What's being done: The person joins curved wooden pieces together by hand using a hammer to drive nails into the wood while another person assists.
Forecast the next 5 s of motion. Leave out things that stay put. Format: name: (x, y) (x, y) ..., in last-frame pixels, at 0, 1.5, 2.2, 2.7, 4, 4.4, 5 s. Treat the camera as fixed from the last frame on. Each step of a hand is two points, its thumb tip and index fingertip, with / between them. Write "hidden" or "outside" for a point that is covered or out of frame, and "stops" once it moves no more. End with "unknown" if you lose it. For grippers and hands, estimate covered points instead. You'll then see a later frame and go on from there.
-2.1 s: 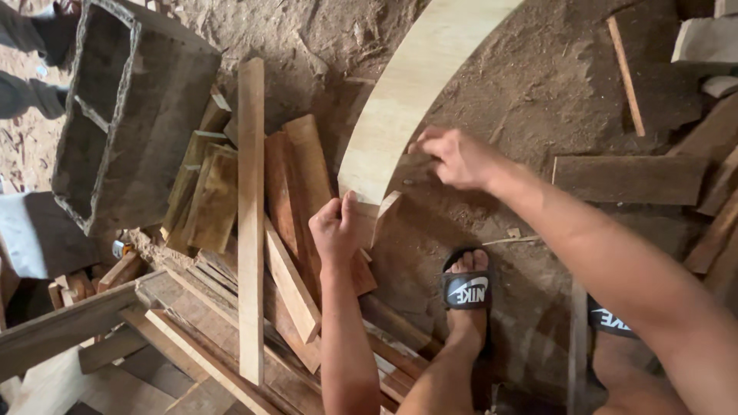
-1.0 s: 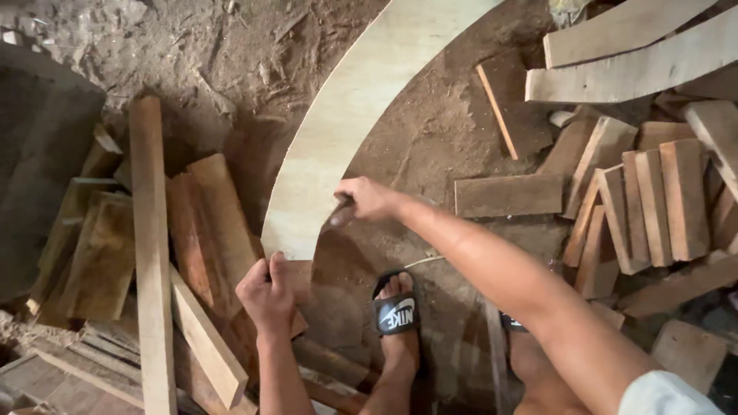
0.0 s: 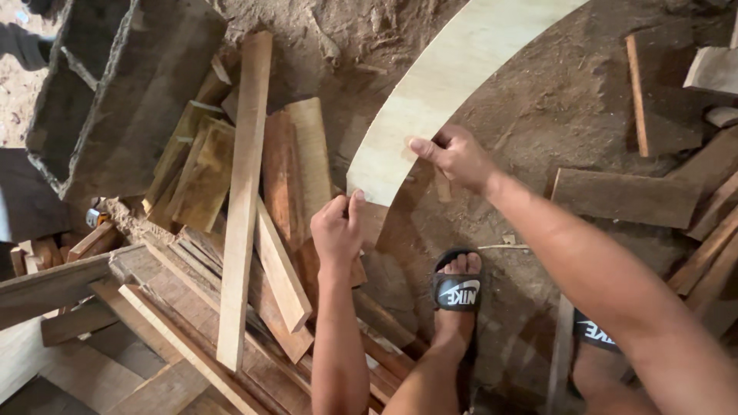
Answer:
curved plywood frame with end block: (461, 69) outside outside (421, 4) outside outside outside
small wooden block: hidden (432, 188) (511, 247) (522, 264) (533, 245) (525, 219) (562, 150)
left hand: (358, 195)/(348, 216) (426, 201)/(418, 189) (500, 268)/(506, 258) (515, 288)/(520, 277) (510, 260)/(515, 244) (515, 235)/(512, 214) (555, 166)/(544, 155)
right hand: (414, 143)/(409, 141) (433, 91)/(430, 86) (396, 129)/(389, 109) (395, 126)/(391, 117) (661, 62)/(653, 56) (677, 63)/(671, 50) (656, 77)/(649, 63)

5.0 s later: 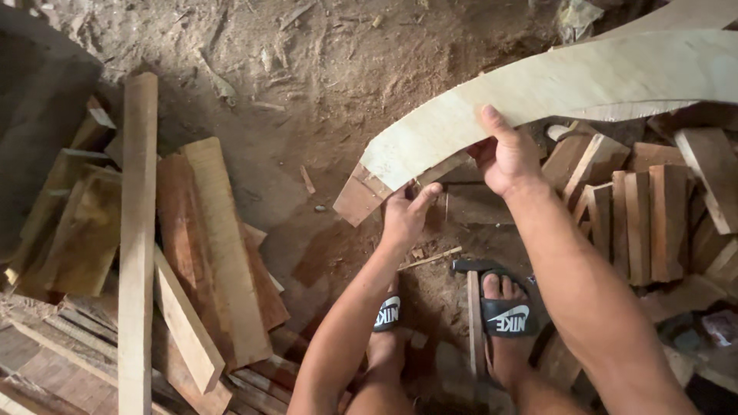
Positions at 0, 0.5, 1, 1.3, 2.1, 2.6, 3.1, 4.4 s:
curved plywood frame with end block: (559, 81) (532, 95) (538, 98) (533, 101) (506, 106) (490, 115) (485, 113) (511, 105)
small wooden block: (438, 171) (417, 183) hidden hidden hidden hidden hidden hidden
left hand: (435, 186)/(426, 176) (430, 178)/(422, 167) (435, 177)/(413, 166) (443, 174)/(418, 165) (440, 173)/(424, 170) (435, 177)/(424, 169) (429, 184)/(423, 185) (402, 264)/(404, 275)
right hand: (488, 110)/(484, 97) (487, 114)/(494, 96) (489, 117)/(490, 105) (485, 117)/(486, 111) (484, 118)/(480, 112) (490, 112)/(488, 109) (492, 111)/(493, 102) (503, 116)/(505, 101)

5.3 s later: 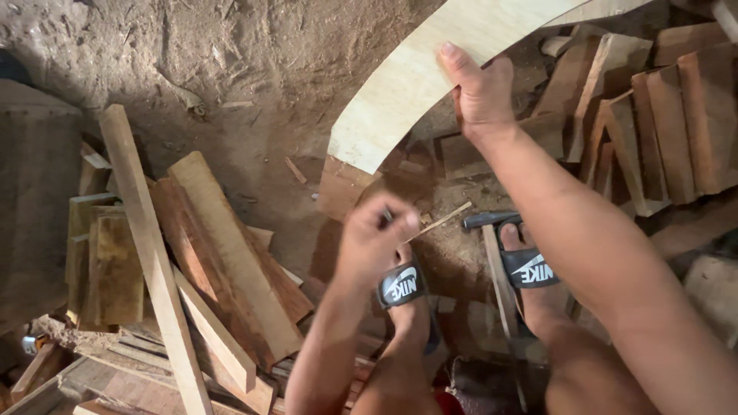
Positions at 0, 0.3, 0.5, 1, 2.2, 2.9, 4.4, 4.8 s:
curved plywood frame with end block: (479, 29) (475, 30) (478, 32) (494, 16) outside outside outside outside
hammer with wooden handle: (497, 267) (497, 267) (497, 267) (505, 272) (649, 151) (514, 129) (406, 62) (417, 66)
small metal nails: (386, 216) (380, 135) (385, 141) (386, 145) hidden hidden (383, 181) hidden
left hand: (413, 218)/(410, 218) (406, 114)/(401, 106) (406, 113)/(403, 106) (394, 129)/(399, 112) (390, 140)/(401, 118) (402, 146)/(408, 121) (398, 163)/(401, 148) (375, 157)/(410, 167)
right hand: (451, 49)/(450, 52) (449, 47)/(448, 47) (452, 48)/(453, 40) (460, 248)/(490, 244) (556, 228)/(543, 202) (510, 212)/(521, 173) (405, 104)/(399, 78) (406, 108)/(409, 73)

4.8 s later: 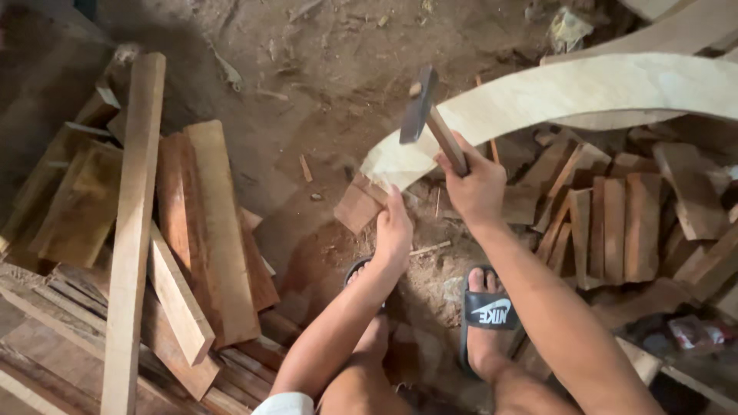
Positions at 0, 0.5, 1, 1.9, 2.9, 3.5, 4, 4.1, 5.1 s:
curved plywood frame with end block: (565, 86) (525, 103) (430, 147) (431, 143) (545, 87) (559, 92) (574, 99) (568, 94) (575, 103)
hammer with wooden handle: (438, 129) (448, 123) (471, 150) (494, 183) (482, 208) (542, 191) (663, 281) (510, 209) (568, 211)
left hand: (391, 188)/(416, 207) (383, 176)/(403, 177) (392, 171)/(402, 178) (395, 170)/(401, 164) (395, 162)/(403, 152) (410, 166)/(411, 151) (401, 170)/(409, 166) (400, 170)/(408, 164) (396, 176)/(406, 167)
right hand: (439, 155)/(451, 129) (441, 147)/(449, 134) (452, 155)/(463, 139) (495, 230)/(503, 226) (503, 248)/(523, 254) (535, 255)/(543, 264) (523, 259)/(529, 267) (504, 248)/(515, 256) (510, 245)/(514, 251)

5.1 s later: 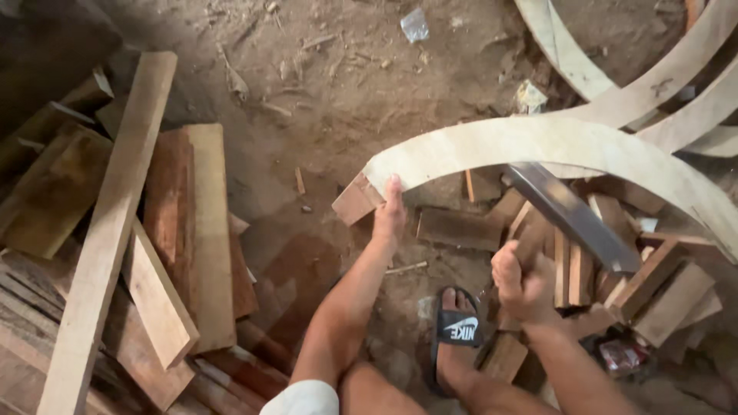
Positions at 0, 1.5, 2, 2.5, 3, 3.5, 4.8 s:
curved plywood frame with end block: (553, 139) (558, 125) (558, 125) (542, 125) (531, 130) (551, 127) (537, 134)
hammer with wooden handle: (544, 228) (468, 199) (470, 199) (476, 195) (458, 214) (485, 213) (528, 173)
left hand: (392, 185)/(398, 180) (355, 293)/(358, 279) (387, 245)/(384, 246) (421, 172)/(420, 165) (411, 181)/(421, 172) (407, 177)/(415, 162) (388, 154)/(383, 148)
right hand: (495, 255)/(495, 261) (468, 234)/(478, 240) (471, 234)/(478, 240) (476, 233)/(485, 236) (482, 258)/(495, 259) (490, 255)/(501, 258) (515, 230)/(518, 236)

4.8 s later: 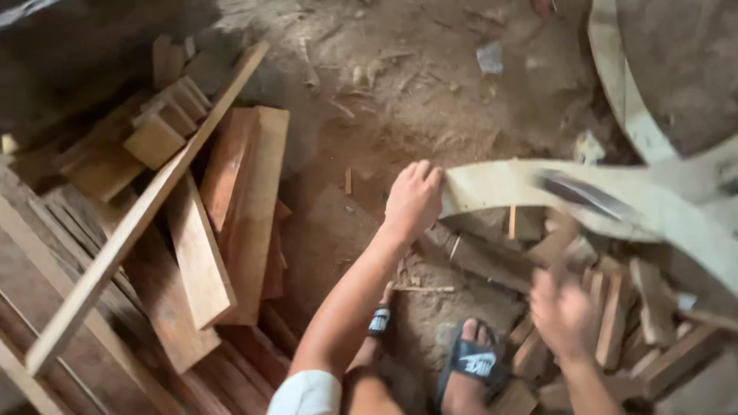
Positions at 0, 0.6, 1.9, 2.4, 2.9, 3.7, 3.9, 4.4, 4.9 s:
curved plywood frame with end block: (582, 194) (609, 197) (673, 197) (648, 191) (648, 191) (648, 191) (648, 191) (648, 191) (619, 194)
hammer with wooden handle: (565, 228) (523, 255) (493, 254) (477, 237) (477, 234) (476, 237) (475, 238) (472, 243) (476, 244)
small metal nails: hidden hidden (433, 180) (377, 177) (344, 243) (397, 279) (399, 277) (444, 211) (445, 213)
left hand: (435, 178)/(432, 172) (439, 181)/(440, 173) (446, 177)/(437, 172) (383, 160)/(385, 151) (341, 227)/(351, 228) (395, 273)/(403, 277) (405, 280)/(404, 281) (458, 218)/(454, 217) (437, 211)/(431, 209)
right hand: (541, 280)/(542, 287) (498, 275)/(507, 284) (499, 279)/(502, 282) (481, 268)/(488, 270) (479, 268)/(483, 271) (473, 273)/(477, 276) (470, 273)/(474, 275) (470, 279)/(475, 280) (474, 280)/(479, 279)

